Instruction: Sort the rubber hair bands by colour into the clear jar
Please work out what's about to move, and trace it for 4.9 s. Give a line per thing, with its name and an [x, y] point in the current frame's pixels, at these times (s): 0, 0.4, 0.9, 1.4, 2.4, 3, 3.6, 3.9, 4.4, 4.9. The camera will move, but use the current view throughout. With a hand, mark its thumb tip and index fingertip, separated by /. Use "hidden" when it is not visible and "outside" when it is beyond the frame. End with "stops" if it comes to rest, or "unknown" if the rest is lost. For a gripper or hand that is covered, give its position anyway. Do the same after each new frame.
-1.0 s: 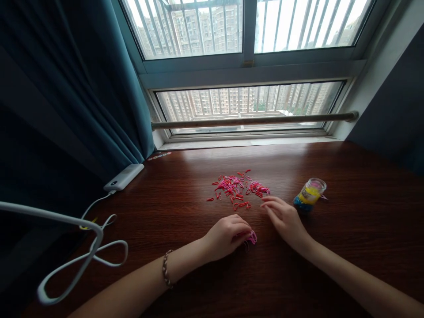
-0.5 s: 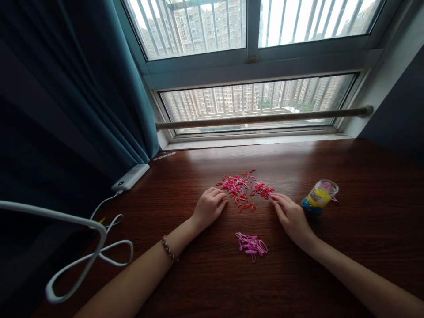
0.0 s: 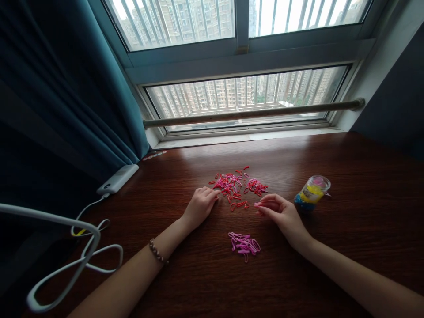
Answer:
pink hair band: [258, 205] [244, 237] hidden hidden hidden hidden hidden hidden hidden hidden
pink hair band: hidden hidden hidden [258, 200] [262, 209] [262, 209] [262, 209] [262, 209] [253, 214] [257, 216]
left hand: [217, 198]/[222, 194] [235, 224]/[238, 214] [230, 217]/[237, 212] [219, 198]/[223, 186] [208, 186]/[209, 183] [207, 186]/[206, 181] [217, 198]/[220, 196] [240, 241]/[250, 236] [212, 192]/[215, 190] [216, 197]/[218, 197]
right hand: [260, 209]/[262, 204] [250, 244]/[245, 240] [265, 202]/[258, 191] [267, 200]/[261, 196] [255, 226]/[245, 222] [264, 289]/[269, 287] [276, 316]/[273, 313] [280, 311]/outside [259, 219]/[251, 219] [260, 216]/[256, 218]

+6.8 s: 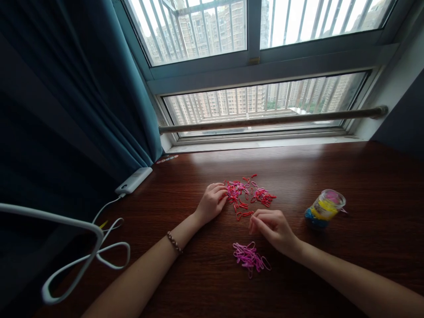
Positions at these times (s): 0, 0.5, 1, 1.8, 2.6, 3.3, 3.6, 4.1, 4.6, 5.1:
left hand: [227, 198]/[231, 194] [228, 198]/[234, 193] [246, 225]/[249, 224] [222, 191]/[224, 192] [227, 197]/[232, 198] [227, 197]/[230, 197] [225, 196]/[226, 195] [232, 205]/[235, 205] [228, 201]/[234, 197] [225, 197]/[232, 191]
right hand: [254, 221]/[254, 237] [258, 215]/[252, 225] [271, 195]/[264, 190] [266, 195]/[260, 188] [256, 212]/[248, 213] [250, 206]/[247, 196] [261, 199]/[254, 203] [259, 202]/[253, 204] [256, 206]/[251, 198] [256, 206]/[249, 203]

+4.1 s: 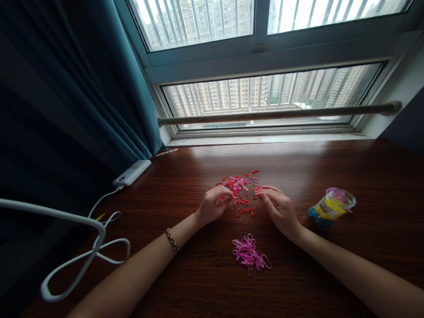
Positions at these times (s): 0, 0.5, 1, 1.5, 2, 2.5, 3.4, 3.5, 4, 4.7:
pink hair band: hidden hidden hidden [252, 204] [251, 207] [246, 224] hidden hidden hidden hidden
left hand: [232, 201]/[235, 200] [229, 197]/[234, 192] [225, 192]/[233, 187] [224, 190]/[225, 189] [225, 191]/[229, 190] [222, 188]/[222, 189] [218, 185]/[222, 184] [218, 186]/[223, 184] [216, 185]/[221, 176] [246, 234]/[258, 230]
right hand: [261, 198]/[255, 200] [257, 202]/[252, 194] [257, 202]/[250, 198] [258, 206]/[256, 207] [257, 207]/[255, 209] [256, 226]/[248, 227] [258, 259]/[259, 261] [255, 256]/[255, 256] [246, 208]/[245, 189] [263, 192]/[257, 192]

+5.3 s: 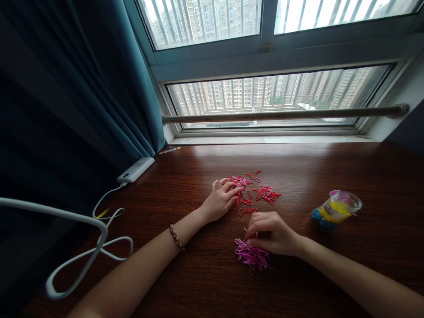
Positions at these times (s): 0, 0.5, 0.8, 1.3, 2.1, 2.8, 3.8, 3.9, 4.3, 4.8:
pink hair band: hidden hidden hidden [235, 185] [245, 211] hidden hidden hidden hidden hidden
left hand: [237, 197]/[242, 189] [239, 199]/[243, 190] [240, 200]/[245, 190] [233, 193]/[238, 188] [243, 208]/[242, 205] [234, 196]/[240, 193] stops
right hand: [250, 240]/[247, 238] [255, 197]/[256, 184] [256, 194]/[256, 184] [266, 188]/[259, 183] [265, 193]/[264, 191] [254, 251]/[243, 243] [272, 195]/[265, 188] [272, 196]/[264, 188] [270, 196]/[262, 186] [272, 194]/[261, 187]

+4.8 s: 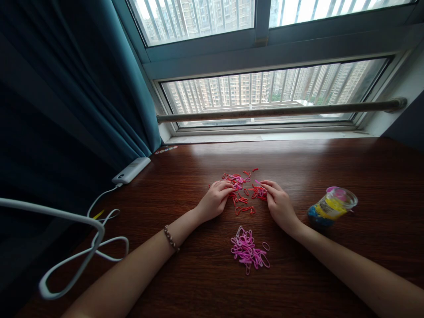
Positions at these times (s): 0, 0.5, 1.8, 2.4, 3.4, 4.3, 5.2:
left hand: [228, 195]/[238, 191] [228, 195]/[238, 191] [240, 221]/[245, 220] [225, 189]/[228, 190] stops

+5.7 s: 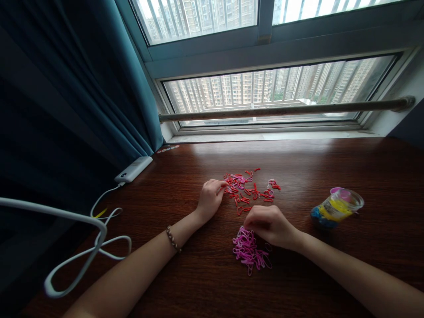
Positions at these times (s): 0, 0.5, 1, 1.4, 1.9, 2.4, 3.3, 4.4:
pink hair band: [227, 185] [250, 225] hidden hidden hidden hidden hidden hidden
pink hair band: hidden hidden [263, 184] [241, 224] hidden hidden hidden hidden
pink hair band: hidden hidden hidden hidden [231, 189] [248, 216] hidden hidden
left hand: [225, 188]/[228, 186] [246, 221]/[250, 221] [236, 199]/[239, 196] [235, 197]/[239, 188] [230, 191]/[231, 191] [245, 215]/[250, 215] [228, 192]/[231, 190] [235, 205]/[240, 202]
right hand: [250, 226]/[246, 228] [264, 195]/[264, 188] [265, 194]/[261, 185] [257, 232]/[244, 229] [264, 200]/[256, 195] [265, 194]/[268, 183] [267, 194]/[265, 180] [277, 191]/[273, 182]

